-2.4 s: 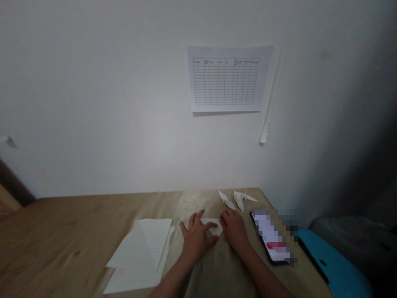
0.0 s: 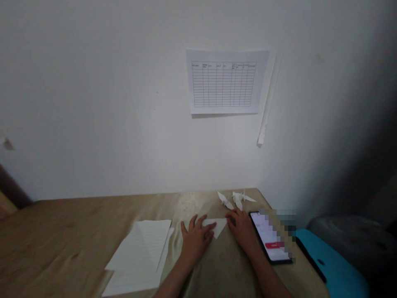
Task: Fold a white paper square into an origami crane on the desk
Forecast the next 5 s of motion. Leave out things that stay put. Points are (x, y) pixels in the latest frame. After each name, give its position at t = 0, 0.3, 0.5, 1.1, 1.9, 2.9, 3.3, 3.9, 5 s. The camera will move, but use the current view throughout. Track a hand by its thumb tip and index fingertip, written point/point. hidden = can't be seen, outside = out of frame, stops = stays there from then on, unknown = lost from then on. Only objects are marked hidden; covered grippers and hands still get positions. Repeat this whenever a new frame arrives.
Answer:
left hand: (210, 233)/(216, 225) (211, 233)/(216, 225) (211, 234)/(216, 224) (210, 233)/(215, 224) (210, 234)/(215, 224) (205, 233)/(209, 222) (204, 229)/(205, 220) (210, 231)/(213, 221) (210, 236)/(215, 217)
right hand: (230, 219)/(226, 217) (227, 223)/(226, 218) (224, 231)/(226, 217) (220, 233)/(223, 219) (231, 218)/(224, 217) (223, 227)/(218, 224) (224, 221)/(225, 224) (220, 224)/(218, 223) (225, 224)/(220, 217)

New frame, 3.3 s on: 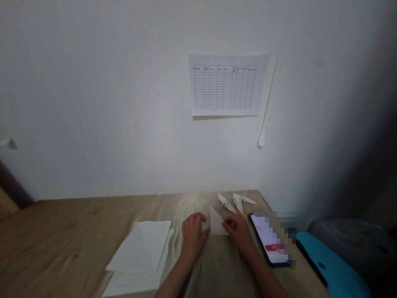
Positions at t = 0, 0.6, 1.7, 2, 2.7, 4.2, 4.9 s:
folded white origami paper: (216, 225) (216, 224) (218, 231) stops
left hand: (204, 230)/(205, 221) (210, 233)/(213, 222) (210, 237)/(215, 218) (206, 241)/(217, 225) (215, 238)/(217, 228) (210, 237)/(212, 229) (210, 236)/(210, 225)
right hand: (225, 223)/(225, 225) (220, 226)/(218, 225) (225, 226)/(220, 218) (231, 229)/(221, 227) (225, 230)/(219, 228) (225, 232)/(217, 221) (224, 231)/(217, 221)

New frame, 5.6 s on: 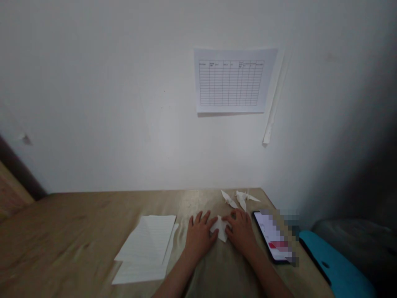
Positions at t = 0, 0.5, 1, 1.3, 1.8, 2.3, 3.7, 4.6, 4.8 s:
left hand: (218, 231)/(218, 218) (217, 231)/(218, 218) (216, 230)/(218, 218) (217, 231)/(219, 216) (215, 233)/(215, 225) (212, 235)/(211, 233) (214, 238)/(216, 226) (213, 246)/(216, 229) (213, 245)/(216, 229)
right hand: (229, 227)/(223, 219) (233, 224)/(233, 226) (228, 225)/(224, 219) (226, 226)/(220, 216) (225, 226)/(223, 220) (228, 224)/(232, 227) (229, 229)/(224, 226) stops

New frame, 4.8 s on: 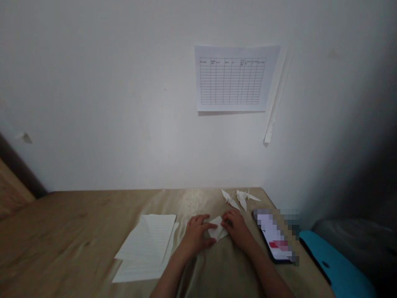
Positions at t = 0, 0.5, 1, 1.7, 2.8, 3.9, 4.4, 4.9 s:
left hand: (213, 244)/(216, 228) (212, 243)/(214, 233) (215, 241)/(214, 233) (214, 245)/(214, 232) (218, 243)/(217, 223) (218, 242)/(218, 223) (215, 234)/(218, 223) (215, 235)/(218, 223)
right hand: (224, 223)/(223, 225) (223, 224)/(221, 224) (223, 225)/(220, 225) (222, 224)/(221, 224) (221, 237)/(222, 220) (226, 219)/(224, 220) (223, 226)/(224, 221) (223, 238)/(223, 221)

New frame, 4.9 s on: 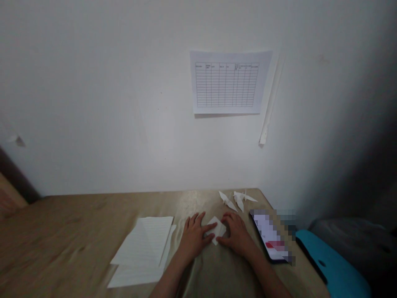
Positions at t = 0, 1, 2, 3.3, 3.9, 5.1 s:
left hand: (213, 237)/(215, 224) (213, 237)/(216, 225) (212, 234)/(215, 222) (210, 234)/(211, 235) (210, 240)/(209, 231) (209, 228)/(208, 227)
right hand: (220, 240)/(221, 223) (222, 230)/(221, 224) (222, 231)/(218, 224) (214, 244)/(214, 230) (219, 237)/(216, 231) (221, 230)/(217, 223)

